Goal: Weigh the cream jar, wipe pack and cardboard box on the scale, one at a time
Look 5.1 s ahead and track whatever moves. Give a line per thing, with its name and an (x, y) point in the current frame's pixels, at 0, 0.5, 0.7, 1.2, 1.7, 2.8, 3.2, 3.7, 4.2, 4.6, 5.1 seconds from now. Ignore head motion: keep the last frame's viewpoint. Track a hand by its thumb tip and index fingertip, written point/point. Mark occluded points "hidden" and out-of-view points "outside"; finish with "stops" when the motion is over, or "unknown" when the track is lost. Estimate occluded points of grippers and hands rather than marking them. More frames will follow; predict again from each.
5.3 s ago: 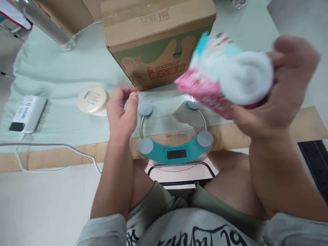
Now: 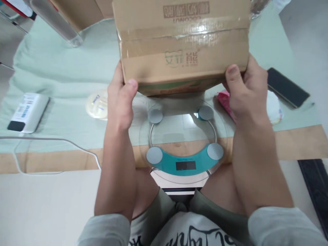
Dove cream jar: (98, 106) (98, 106) (98, 106) (98, 106) (98, 106) (98, 106) (109, 104) (134, 98) (192, 128) (192, 128) (184, 123)
pink wet wipe pack: (251, 106) (251, 106) (249, 104) (216, 112) (185, 130) (228, 117) (249, 111) stops
coconut-print cardboard box: (183, 48) (184, 62) stops
right hand: (229, 64)/(221, 53) (254, 96)/(282, 72) (236, 110)/(269, 86) (217, 138)/(257, 94) (218, 107)/(208, 104) unknown

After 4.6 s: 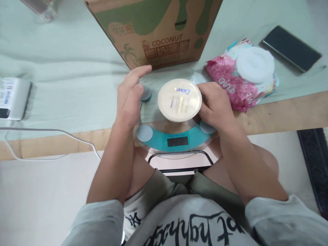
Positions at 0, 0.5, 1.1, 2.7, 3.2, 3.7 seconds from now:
Dove cream jar: (179, 101) (168, 92) (126, 65) (92, 79) (89, 82) (89, 82)
left hand: (152, 94)/(158, 74) (176, 108)/(161, 66) (146, 85)/(124, 52) (101, 95)/(74, 71) (156, 93)/(158, 82) (127, 73)/(137, 72)
right hand: (195, 98)/(189, 97) (195, 98)/(187, 96) (190, 99)/(184, 88) (193, 96)/(187, 92) (228, 84)/(256, 49) unknown

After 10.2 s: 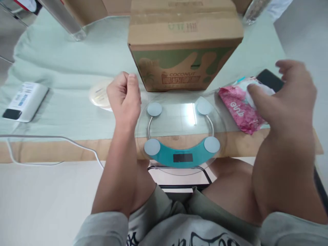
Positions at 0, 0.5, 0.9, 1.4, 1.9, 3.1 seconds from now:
pink wet wipe pack: (246, 104) (238, 93) (184, 126) (184, 126) (235, 95) (245, 104)
left hand: (134, 65)/(137, 92) (130, 60)/(142, 89) (150, 81)/(147, 103) (152, 90)/(142, 109) (100, 86)/(90, 83) (175, 116)/(171, 88)
right hand: (241, 93)/(268, 66) (234, 110)/(257, 64) (195, 124)/(191, 98) (198, 117)/(193, 99) (227, 107)/(254, 61) (200, 115)/(191, 103)

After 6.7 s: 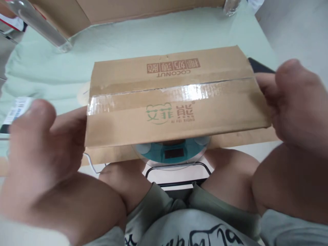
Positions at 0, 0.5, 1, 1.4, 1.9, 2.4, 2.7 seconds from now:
pink wet wipe pack: (228, 94) (228, 94) (228, 94) (228, 94) (227, 85) (166, 117) (171, 118)
coconut-print cardboard box: hidden (150, 39) (151, 36) (155, 46) stops

